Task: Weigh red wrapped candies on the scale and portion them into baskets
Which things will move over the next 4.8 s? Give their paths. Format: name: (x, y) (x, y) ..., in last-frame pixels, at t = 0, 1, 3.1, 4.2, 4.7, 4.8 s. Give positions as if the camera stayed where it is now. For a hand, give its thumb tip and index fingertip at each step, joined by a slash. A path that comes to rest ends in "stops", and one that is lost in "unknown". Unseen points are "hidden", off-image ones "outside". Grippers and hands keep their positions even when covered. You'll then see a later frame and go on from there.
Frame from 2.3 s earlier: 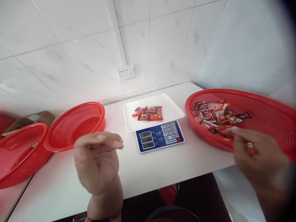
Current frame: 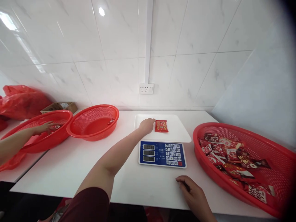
red candy packet with gold print: (161, 126) hidden (92, 130) stops
left hand: (156, 126)/(155, 122) (118, 117)/(117, 114) (123, 120)/(127, 116) (125, 122)/(128, 118) (124, 122)/(127, 118) (127, 123)/(130, 119)

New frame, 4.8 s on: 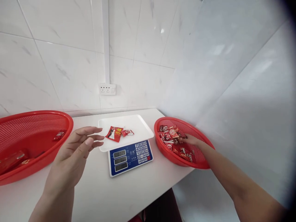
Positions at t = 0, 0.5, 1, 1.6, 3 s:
small red and black wrapped candy: hidden hidden (182, 132) (128, 125) (126, 134)
dark red candy packet: hidden hidden hidden (146, 128) (151, 163)
left hand: (91, 137)/(94, 130) (95, 139)/(98, 134) (92, 139)/(95, 134) (87, 140)/(92, 136) (96, 149)/(99, 144)

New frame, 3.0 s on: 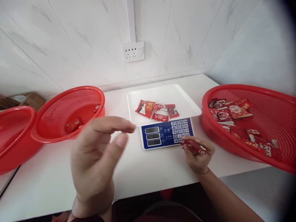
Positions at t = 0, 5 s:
dark red candy packet: (194, 147) (160, 115)
right hand: (184, 144)/(196, 143) (187, 152)/(183, 150)

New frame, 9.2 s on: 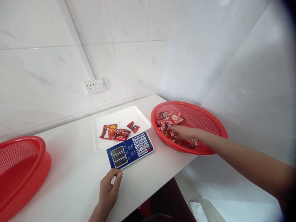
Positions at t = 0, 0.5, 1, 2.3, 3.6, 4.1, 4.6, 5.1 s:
small red and black wrapped candy: (133, 127) (133, 127) (133, 127) (133, 127) (138, 122) hidden hidden hidden
orange-red wrapped candy: hidden hidden (172, 124) (120, 127) stops
left hand: (121, 171)/(122, 178) (122, 172)/(123, 178) (122, 172)/(124, 178) (129, 181)/(131, 185) (129, 182)/(130, 185) (128, 180)/(130, 184) (128, 174)/(129, 179) (128, 176)/(130, 180)
right hand: (177, 139)/(167, 131) (169, 137)/(165, 134) (174, 126)/(172, 124) (132, 134)/(131, 124) (141, 123)/(137, 119) (177, 134)/(172, 129) (185, 125)/(182, 126) (167, 119)/(165, 121)

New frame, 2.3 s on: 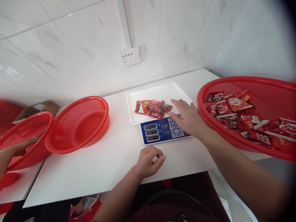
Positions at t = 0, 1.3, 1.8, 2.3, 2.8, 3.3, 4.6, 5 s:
small red and black wrapped candy: (166, 107) (181, 98) hidden hidden hidden hidden hidden hidden
small red wrapped candy: hidden hidden hidden hidden (242, 96) (164, 105) stops
left hand: (164, 156)/(164, 159) (163, 156)/(164, 159) (162, 154)/(163, 158) (162, 150)/(161, 153) (162, 151)/(162, 155) (161, 151)/(161, 155) (127, 139)/(126, 132) (113, 130)/(108, 127)
right hand: (170, 112)/(169, 101) (186, 100)/(180, 94) (238, 121)/(227, 114) (255, 111)/(247, 113) (230, 98)/(222, 101) (171, 93)/(167, 90) (179, 149)/(173, 149) (180, 151)/(175, 149)

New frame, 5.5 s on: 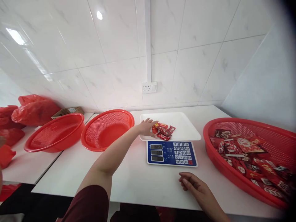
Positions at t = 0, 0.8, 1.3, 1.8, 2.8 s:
red, yellow and white candy packet: (155, 128) (117, 136) stops
dark red candy packet: (164, 134) (164, 135) (169, 128) (140, 117) hidden
left hand: (158, 139)/(159, 122) (168, 143)/(168, 126) (170, 130)/(171, 128) (141, 113)/(143, 110) (139, 128)/(139, 120)
right hand: (182, 178)/(178, 175) (182, 177)/(178, 175) (183, 178)/(177, 175) (183, 178)/(178, 175) (228, 156)/(221, 149)

